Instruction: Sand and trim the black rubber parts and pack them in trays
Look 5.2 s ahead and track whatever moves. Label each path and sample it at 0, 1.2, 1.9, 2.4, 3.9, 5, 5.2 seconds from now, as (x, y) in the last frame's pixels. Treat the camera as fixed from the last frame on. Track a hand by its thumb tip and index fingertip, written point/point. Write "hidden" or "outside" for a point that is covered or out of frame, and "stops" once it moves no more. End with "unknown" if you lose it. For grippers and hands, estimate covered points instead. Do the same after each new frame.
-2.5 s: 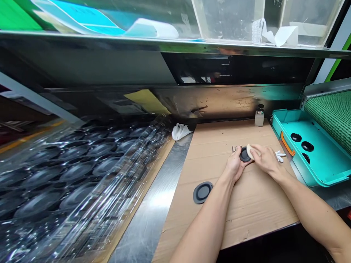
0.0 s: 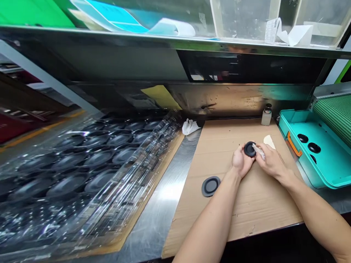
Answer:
white cloth-wrapped trimming tool: (259, 151) (266, 149) (266, 150) (266, 151) (273, 113) (258, 142) (260, 147)
left hand: (245, 143)/(253, 141) (246, 141)/(255, 143) (244, 143)/(257, 149) (246, 145)/(252, 146) (250, 141)/(256, 144) (243, 141)/(254, 144) (246, 142)/(255, 149)
right hand: (258, 153)/(254, 147) (264, 146)/(262, 144) (261, 148)/(258, 150) (260, 149)/(257, 150) (272, 109)/(271, 109) (255, 130)/(256, 132) (256, 147)/(255, 148)

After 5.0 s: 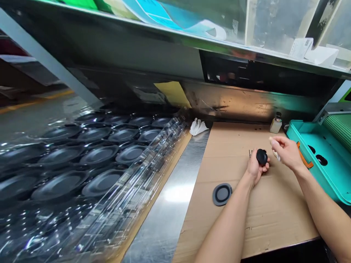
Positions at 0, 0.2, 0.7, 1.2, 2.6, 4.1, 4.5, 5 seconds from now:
black round rubber part: (262, 157) (263, 158) (266, 161) (267, 161) (258, 159) (254, 154) (256, 154) (253, 155)
cream half-round sanding sponge: (278, 148) (278, 148) (278, 148) (278, 148) (278, 148) (261, 155) (259, 159) (265, 155)
white cloth-wrapped trimming tool: (275, 151) (276, 156) (280, 158) (279, 158) (286, 160) (300, 173) stops
left hand: (255, 147)/(265, 151) (257, 149)/(266, 157) (263, 150)/(270, 163) (266, 150)/(270, 163) (253, 151)/(264, 156) (252, 152)/(256, 145) (252, 150)/(255, 146) (249, 149)/(251, 145)
right hand: (272, 139)/(270, 141) (269, 155)/(267, 156) (270, 156)/(269, 159) (270, 157)/(269, 160) (273, 151)/(272, 156) (260, 162)/(256, 157) (258, 163)/(254, 158) (263, 160)/(260, 155)

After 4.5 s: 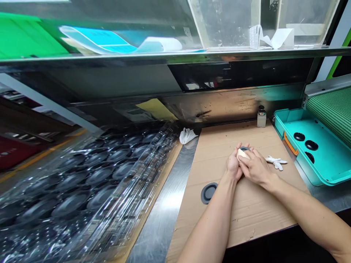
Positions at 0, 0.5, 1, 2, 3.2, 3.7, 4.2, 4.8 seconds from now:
black round rubber part: (243, 150) (240, 152) (242, 152) (242, 153) (243, 153) (245, 149) (252, 150) (252, 151)
cream half-round sanding sponge: (242, 155) (247, 150) (248, 156) (246, 150) (266, 139) (263, 144) stops
left hand: (238, 147)/(242, 143) (234, 147)/(237, 142) (237, 146)/(239, 142) (239, 147)/(240, 142) (235, 146)/(241, 142) (242, 145)/(239, 139) (260, 157)/(242, 142) (261, 158)/(243, 148)
right hand: (243, 159)/(241, 155) (247, 155)/(244, 150) (249, 161)/(250, 164) (245, 157)/(243, 151) (264, 143)/(265, 143) (262, 148)/(263, 147) stops

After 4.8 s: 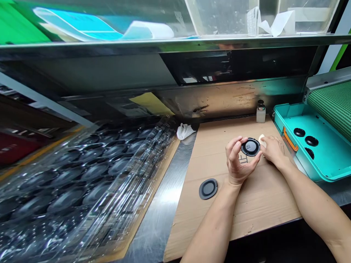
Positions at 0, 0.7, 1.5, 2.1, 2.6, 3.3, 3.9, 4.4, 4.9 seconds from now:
black round rubber part: (250, 147) (239, 149) hidden hidden (215, 138) stops
black round rubber part: hidden hidden hidden outside (309, 120) (248, 146) (243, 144) (248, 148) (249, 149)
cream half-round sanding sponge: (262, 140) (262, 141) (261, 141) (259, 140) (257, 139) (253, 138) (259, 137) (254, 152) (253, 143)
left hand: (260, 154)/(240, 143) (243, 146)/(238, 139) (225, 141)/(220, 133) (330, 103)/(329, 87) (322, 114)/(305, 117) (241, 142)/(249, 141) (238, 141)/(245, 138) (242, 142)/(249, 141) (244, 142)/(250, 143)
right hand: (262, 144)/(262, 141) (261, 144)/(262, 142) (261, 145)/(262, 144) (258, 147)/(258, 145) (264, 144)/(261, 140) (247, 150)/(244, 148) (254, 143)/(257, 133) (251, 147)/(249, 147) (251, 145)/(251, 141)

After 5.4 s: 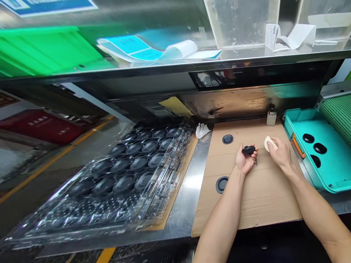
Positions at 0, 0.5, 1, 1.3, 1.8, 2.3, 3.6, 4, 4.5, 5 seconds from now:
black round rubber part: (248, 150) (248, 151) (255, 153) (256, 152) (252, 147) (243, 144) (257, 155) (260, 158) stops
cream half-round sanding sponge: (269, 143) (265, 147) (255, 152) (257, 147) (253, 149) (259, 147) stops
white cloth-wrapped trimming tool: (287, 163) (287, 163) (287, 163) (287, 163) (287, 163) (287, 163) (262, 152) hidden hidden hidden
left hand: (243, 143)/(253, 143) (241, 144)/(254, 146) (247, 142)/(259, 142) (248, 142)/(259, 141) (246, 142)/(252, 140) (237, 142)/(244, 138) (253, 143)/(262, 153) (257, 145)/(263, 160) stops
right hand: (270, 142)/(270, 138) (267, 145)/(268, 141) (259, 148)/(258, 143) (260, 146)/(260, 142) (260, 147)/(262, 141) (270, 144)/(274, 140) (262, 150)/(260, 151) (262, 152)/(261, 156) (263, 153)/(262, 157) (264, 154)/(264, 160)

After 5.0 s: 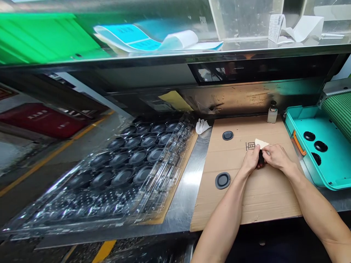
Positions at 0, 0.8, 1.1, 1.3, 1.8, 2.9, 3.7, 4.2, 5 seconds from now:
black round rubber part: (261, 157) (254, 153) (256, 153) (257, 153) (252, 146) (224, 180) hidden hidden (219, 185)
black round rubber part: hidden hidden hidden hidden hidden hidden outside (285, 131) (250, 151)
white cloth-wrapped trimming tool: hidden (267, 147) (264, 148) (266, 147) (274, 147) (286, 159) stops
left hand: (260, 144)/(264, 160) (252, 146)/(263, 152) (254, 146)/(265, 153) (252, 144)/(264, 150) (262, 148)/(243, 133) (225, 167)/(223, 173) outside (294, 138)/(281, 118) (248, 142)/(255, 140)
right hand: (265, 152)/(265, 158) (266, 145)/(262, 149) (264, 150)/(260, 153) (266, 146)/(262, 148) (274, 147)/(272, 146) (261, 154)/(259, 148) unknown

